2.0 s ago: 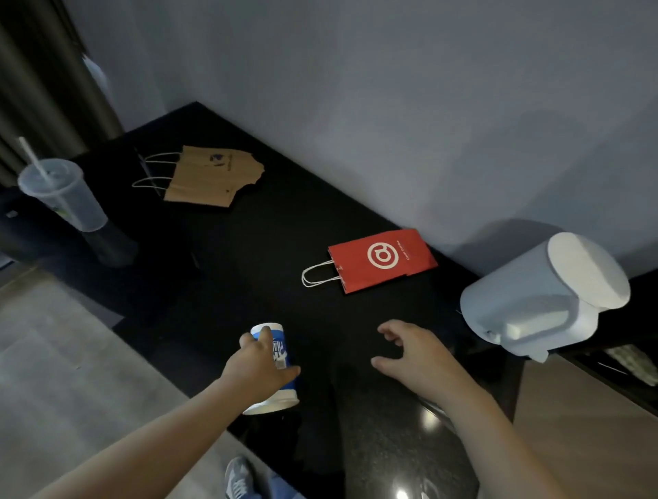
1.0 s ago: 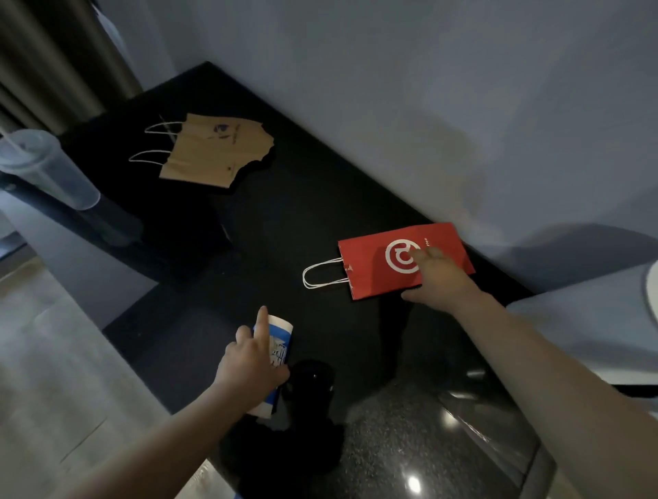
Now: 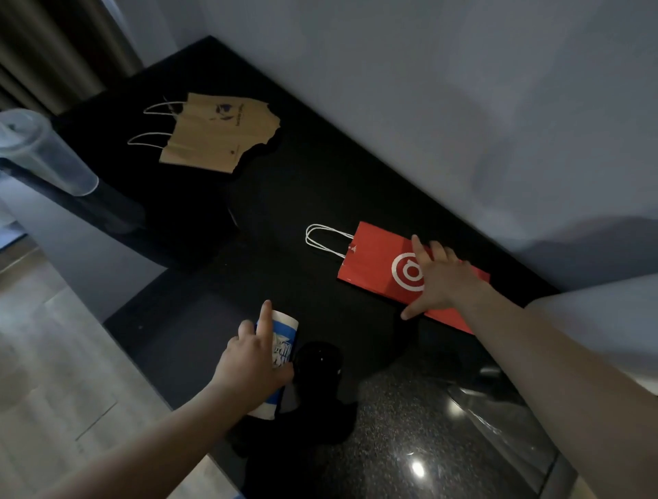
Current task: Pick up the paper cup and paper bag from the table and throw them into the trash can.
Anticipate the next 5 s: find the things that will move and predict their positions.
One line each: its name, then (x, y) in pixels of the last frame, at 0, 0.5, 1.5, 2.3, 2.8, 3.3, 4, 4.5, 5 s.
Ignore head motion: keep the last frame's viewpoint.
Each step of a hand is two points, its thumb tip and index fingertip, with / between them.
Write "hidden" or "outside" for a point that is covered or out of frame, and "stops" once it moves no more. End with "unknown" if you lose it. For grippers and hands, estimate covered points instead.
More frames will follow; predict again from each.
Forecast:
blue and white paper cup: (275, 363) (269, 354) (268, 320) hidden hidden hidden hidden hidden hidden
red paper bag: (410, 274) (410, 303) hidden hidden hidden hidden hidden hidden hidden
left hand: (296, 358)/(267, 293) (290, 353)/(261, 286) (310, 312)/(291, 115) unknown
right hand: (402, 318)/(416, 234) (388, 326)/(432, 269) unknown

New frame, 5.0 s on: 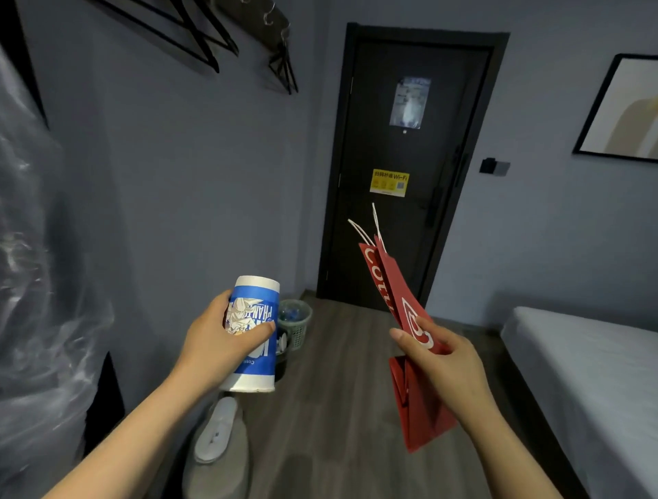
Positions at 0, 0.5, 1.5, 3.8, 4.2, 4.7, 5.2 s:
blue and white paper cup: (253, 334) (278, 286) (267, 258) (256, 348) stops
red paper bag: (409, 340) (367, 266) (316, 236) (277, 332) (277, 331) (278, 324) (271, 336)
left hand: (269, 322)/(249, 294) (291, 273)/(280, 258) (276, 242)/(268, 236) (263, 328)/(255, 328) (265, 328)/(255, 329) (268, 327)/(259, 325) (265, 329)/(255, 329)
right hand: (396, 336)/(409, 318) (362, 267)/(371, 262) (312, 239)/(318, 239) (267, 332)/(278, 338) (275, 332)/(280, 333) (288, 325)/(287, 324) (281, 336)/(285, 335)

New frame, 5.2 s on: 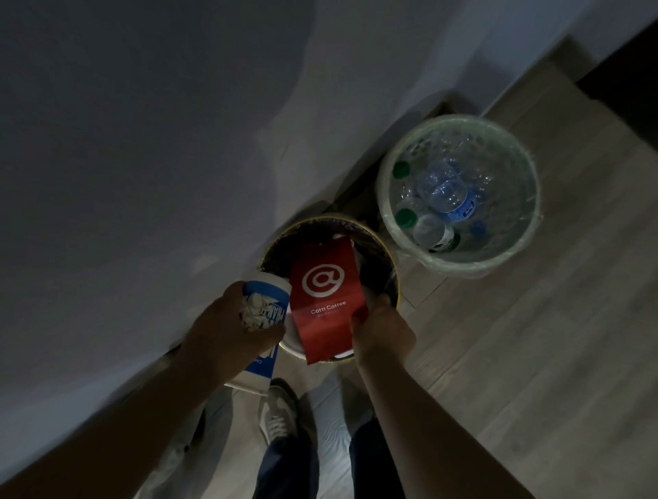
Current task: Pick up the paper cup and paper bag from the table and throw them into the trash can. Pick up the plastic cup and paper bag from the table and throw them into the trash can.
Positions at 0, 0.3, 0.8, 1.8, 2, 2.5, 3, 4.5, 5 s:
blue and white paper cup: (260, 330) (273, 314) (306, 281) (323, 252) (315, 251) (315, 251) hidden hidden hidden
red paper bag: (327, 298) (323, 303) (337, 313) (342, 313) (342, 313) (342, 313) hidden hidden hidden
left hand: (283, 327)/(260, 290) (300, 313)/(275, 276) (334, 271)/(302, 245) (328, 268)/(327, 230) (342, 279)/(343, 238) unknown
right hand: (360, 310)/(379, 301) (329, 331)/(321, 291) (348, 335)/(345, 307) (372, 333)/(372, 296) (410, 341)/(408, 298) unknown

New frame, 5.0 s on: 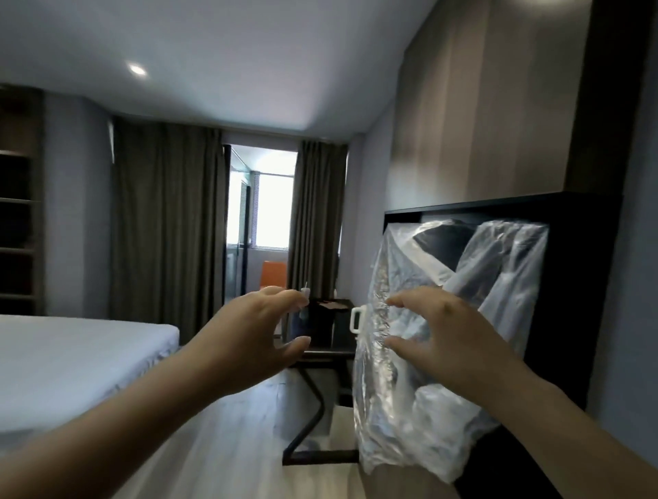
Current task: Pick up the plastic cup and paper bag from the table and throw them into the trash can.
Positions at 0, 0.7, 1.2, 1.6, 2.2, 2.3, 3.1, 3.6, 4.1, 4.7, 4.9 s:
left hand: (316, 339)/(319, 295) (316, 294)/(314, 276) (273, 275)/(273, 265) (272, 271)/(273, 263) (269, 265)/(270, 258) (268, 265)/(269, 258) (280, 262)/(281, 258) (288, 267)/(290, 265) (293, 270)/(296, 271) (305, 283)/(308, 282) (305, 287)/(309, 285)
right hand: (384, 340)/(383, 302) (354, 295)/(352, 277) (299, 276)/(298, 263) (291, 272)/(291, 264) (286, 268)/(288, 260) (285, 267)/(287, 260) (294, 268)/(297, 264) (302, 272)/(307, 269) (306, 278)/(312, 276) (317, 289)/(322, 290) (317, 292)/(324, 293)

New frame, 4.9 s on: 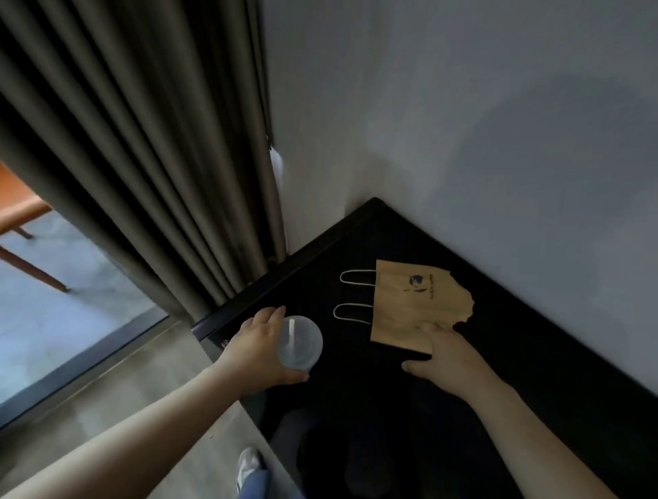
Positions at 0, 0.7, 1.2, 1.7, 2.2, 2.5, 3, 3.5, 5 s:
clear plastic cup with straw: (297, 347) (310, 334) (307, 332) (307, 332) (308, 331) (318, 313) (365, 297) outside hidden
torn brown paper bag: (418, 306) (417, 303) (416, 308) (416, 308) (407, 327) (420, 329) (505, 400) hidden hidden
left hand: (314, 373)/(285, 299) (340, 317)/(321, 287) (341, 310)/(322, 292) (343, 308)/(323, 288) (342, 313)/(320, 290) (344, 302)/(329, 266) (371, 307)/(369, 268) unknown
right hand: (400, 362)/(410, 321) (396, 331)/(411, 280) (400, 332)/(403, 262) (401, 326)/(400, 262) (400, 327)/(410, 296) (413, 317)/(444, 304) (505, 375)/(562, 402) unknown

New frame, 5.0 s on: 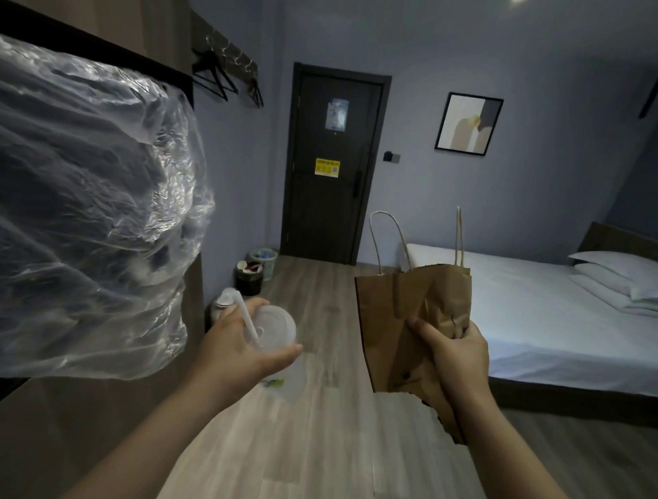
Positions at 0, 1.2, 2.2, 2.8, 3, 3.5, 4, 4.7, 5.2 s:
clear plastic cup with straw: (276, 350) (291, 216) (288, 197) (266, 193) (262, 195) (257, 200) (250, 217) (249, 244) (247, 245)
torn brown paper bag: (413, 334) (336, 216) (315, 202) (290, 201) (284, 203) (276, 209) (265, 228) (256, 259) (254, 261)
left hand: (301, 346)/(274, 303) (300, 212)/(288, 202) (293, 197)/(287, 191) (270, 193)/(266, 188) (266, 193)/(258, 190) (261, 199)/(252, 197) (255, 216)/(245, 216) (254, 241)/(244, 247) (253, 243)/(243, 246)
right hand: (414, 314)/(433, 309) (335, 208)/(345, 209) (317, 199)/(323, 198) (292, 199)/(296, 197) (286, 200)/(290, 199) (278, 207)/(281, 208) (267, 225)/(271, 226) (259, 255)/(260, 257) (255, 258)/(256, 260)

